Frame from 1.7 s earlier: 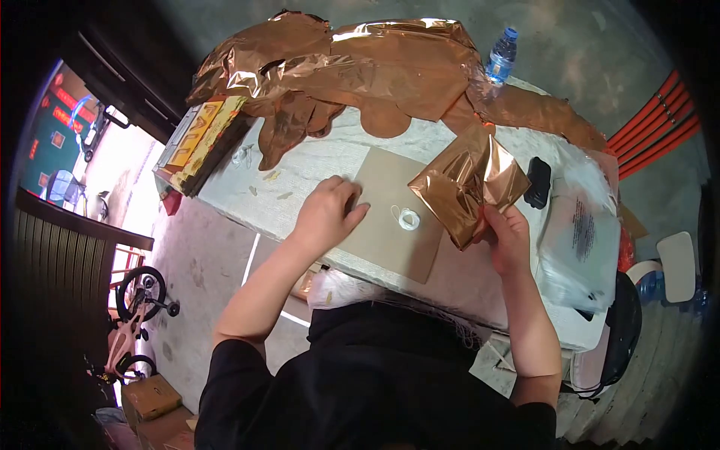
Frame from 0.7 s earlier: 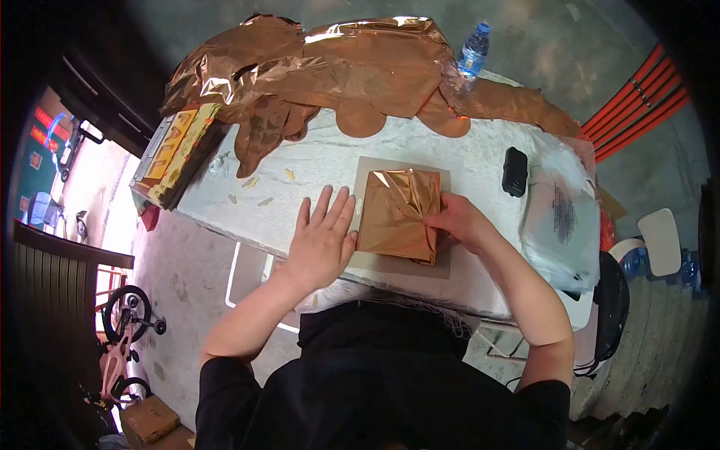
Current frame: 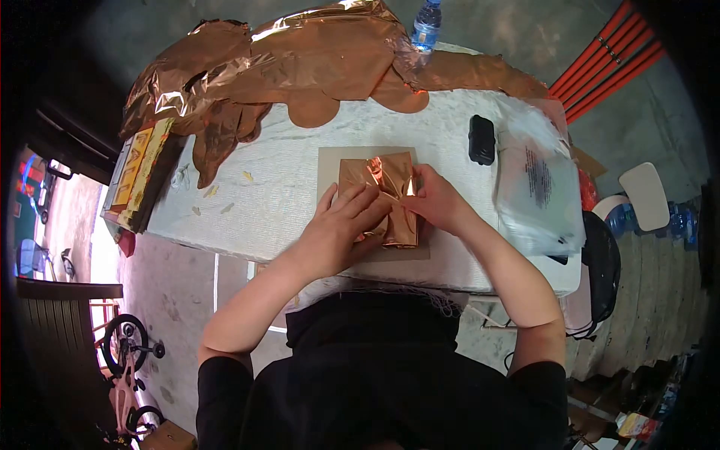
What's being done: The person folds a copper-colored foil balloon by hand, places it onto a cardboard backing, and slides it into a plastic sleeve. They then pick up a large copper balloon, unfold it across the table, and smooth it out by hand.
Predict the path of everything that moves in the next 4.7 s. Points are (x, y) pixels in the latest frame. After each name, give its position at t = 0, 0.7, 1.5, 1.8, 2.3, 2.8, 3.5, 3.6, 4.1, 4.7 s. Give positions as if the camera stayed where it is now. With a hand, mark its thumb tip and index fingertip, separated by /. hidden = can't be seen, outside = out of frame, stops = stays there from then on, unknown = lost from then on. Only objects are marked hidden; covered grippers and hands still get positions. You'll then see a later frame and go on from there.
left hand: (378, 238)/(389, 205) (379, 238)/(381, 197) (374, 235)/(390, 193) (386, 252)/(396, 221) (398, 252)/(402, 239) (405, 251)/(408, 242) (390, 255)/(408, 244) (389, 256)/(406, 246) (384, 256)/(387, 250) (366, 259)/(388, 245)
right hand: (400, 199)/(407, 170) (391, 235)/(401, 170) (397, 219)/(400, 168) (398, 216)/(401, 168) (398, 214)/(400, 168) (400, 214)/(400, 169) (396, 218)/(400, 169) (396, 218)/(400, 168) (396, 220)/(400, 169) (402, 246)/(400, 170)

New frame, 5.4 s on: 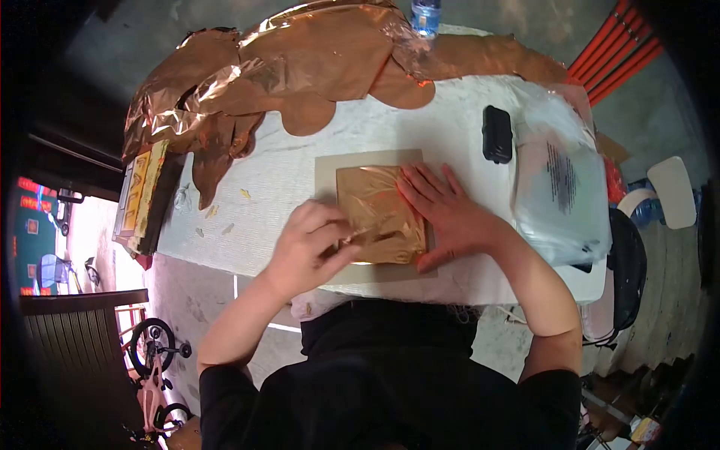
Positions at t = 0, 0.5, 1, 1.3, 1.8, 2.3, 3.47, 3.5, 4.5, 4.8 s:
folded copper foil balloon: (380, 214) (380, 214) (378, 216) (392, 214) (427, 207) (438, 205) (438, 193) (434, 191) (434, 204) (432, 205)
cardboard backing card: (374, 216) (374, 216) (374, 216) (374, 216) (374, 216) (374, 216) (374, 216) (374, 216) (430, 213) (428, 214)
clear plastic sleeve with warning text: hidden hidden hidden hidden hidden hidden (575, 207) (574, 198) (298, 207) (291, 201)
left hand: (353, 256)/(353, 233) (374, 261)/(373, 196) (375, 259)/(376, 194) (399, 255)/(400, 189) (430, 245)/(418, 171) (429, 192)/(428, 152) (549, 198)/(543, 196) (548, 188)/(545, 185) (342, 248)/(346, 209) (365, 224)/(366, 192)
right hand: (420, 272)/(403, 179) (422, 268)/(418, 172) (386, 230)/(392, 172) (403, 224)/(410, 173) (436, 213)/(450, 168) (428, 221)/(450, 168) (439, 209)/(448, 167) (437, 211)/(447, 168) (431, 220)/(448, 166) (431, 221)/(449, 165)

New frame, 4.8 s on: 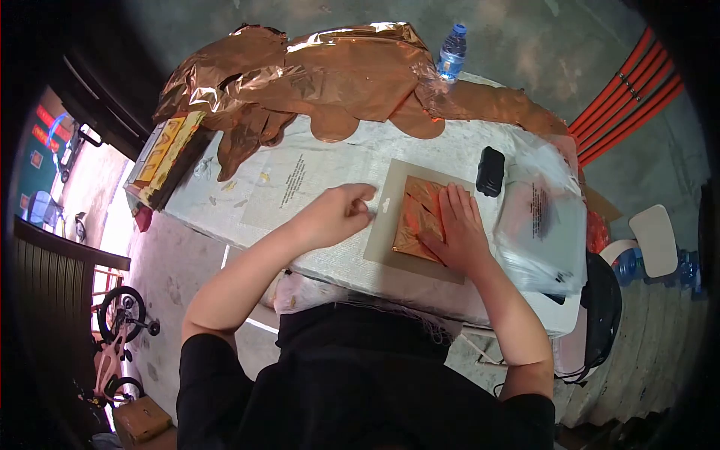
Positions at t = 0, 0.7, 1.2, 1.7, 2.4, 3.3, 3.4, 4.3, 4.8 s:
folded copper foil balloon: (425, 220) (425, 219) (400, 210) stops
cardboard backing card: (421, 222) (414, 219) (383, 212) (385, 213) (387, 213) (389, 213) (390, 213) (393, 210) (387, 208)
clear plastic sleeve with warning text: (307, 189) (304, 188) (294, 190) (293, 191) (293, 191) (312, 194) (314, 194) (324, 192) (322, 196)
left hand: (365, 221)/(371, 197) (385, 200)/(373, 208) (344, 201)/(334, 182) (345, 196)/(336, 190) (336, 195)/(331, 193) (363, 200)/(354, 201) (368, 201)/(357, 202) (369, 217)/(368, 204) (371, 219)/(369, 204)
right hand: (422, 234)/(445, 189) (419, 233)/(440, 187) (396, 223)/(415, 177) (397, 224)/(417, 179) (396, 224)/(416, 179) (394, 226)/(405, 184) (394, 226)/(405, 184) (409, 245)/(420, 190) (425, 259)/(432, 197)

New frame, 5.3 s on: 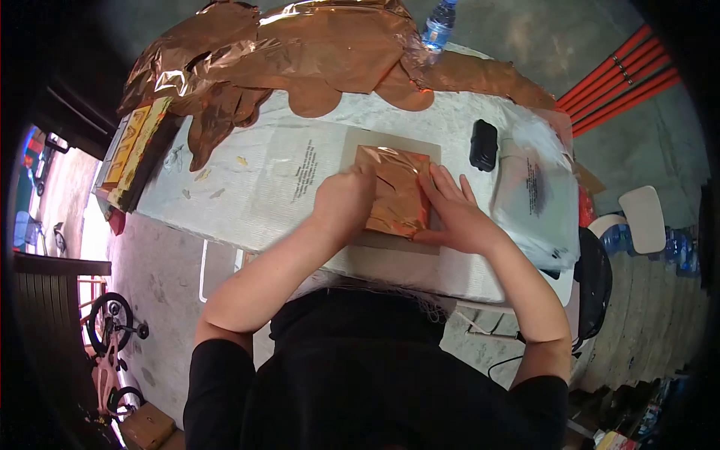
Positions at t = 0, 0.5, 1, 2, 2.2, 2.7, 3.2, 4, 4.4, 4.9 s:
folded copper foil balloon: (390, 192) (390, 192) (387, 191) (362, 188) stops
cardboard backing card: (386, 190) (387, 190) (384, 189) (360, 187) stops
clear plastic sleeve with warning text: (311, 178) (311, 177) (309, 179) (314, 178) (315, 179) (334, 183) stops
left hand: (362, 195)/(362, 181) (359, 194)/(359, 183) (365, 193)/(357, 170) (359, 219)/(370, 174) (357, 222)/(370, 175) (374, 240)/(380, 224) (384, 237)/(389, 227) (367, 245)/(385, 235) (364, 252)/(382, 234) (363, 253)/(381, 236)
right hand: (418, 239)/(424, 174) (429, 242)/(428, 176) (424, 242)/(423, 175) (395, 227)/(400, 170) (386, 212)/(389, 167) (388, 204)/(391, 165) (388, 204)/(390, 166) (387, 206)/(391, 165) (385, 222)/(391, 167) (393, 234)/(391, 171)

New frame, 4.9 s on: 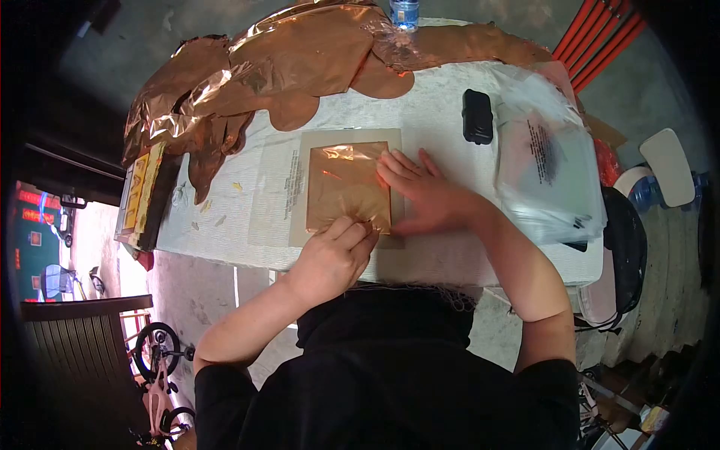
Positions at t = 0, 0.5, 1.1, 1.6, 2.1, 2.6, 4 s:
left hand: (361, 255)/(375, 235) (361, 253)/(375, 234) (361, 258)/(375, 239) (363, 258)/(374, 239) (363, 258)/(373, 239) (363, 257)/(371, 240) (366, 210)/(360, 164)

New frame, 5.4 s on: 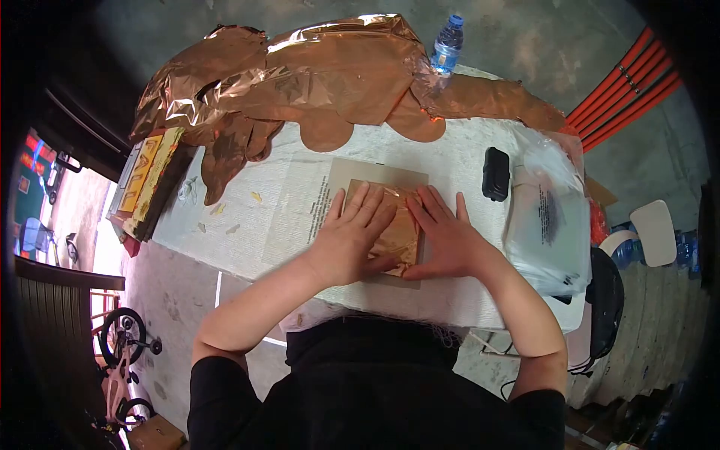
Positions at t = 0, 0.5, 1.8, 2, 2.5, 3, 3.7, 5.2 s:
folded copper foil balloon: (381, 227) (381, 227) (355, 220) (365, 216) (367, 223) (361, 218) (361, 214) (359, 208)
cardboard backing card: (375, 223) (374, 222) (347, 216) (361, 212) (367, 220) (360, 215) (362, 210) (362, 205)
clear plastic sleeve with warning text: (349, 219) (349, 220) (345, 215) (360, 212) (366, 220) (360, 215) (363, 213) (363, 207)
left hand: (391, 260)/(391, 206) (391, 258)/(393, 204) (390, 274)/(409, 210) (373, 276)/(402, 219) (394, 320)/(396, 280) (395, 316)/(393, 278) (391, 311)/(395, 278) (396, 228)/(394, 225)
right hand: (408, 276)/(414, 197) (408, 280)/(417, 202) (414, 231)/(417, 187) (421, 225)/(426, 193) (404, 261)/(408, 253) (400, 261)/(402, 260) (423, 268)/(421, 261) (504, 244)/(505, 238)

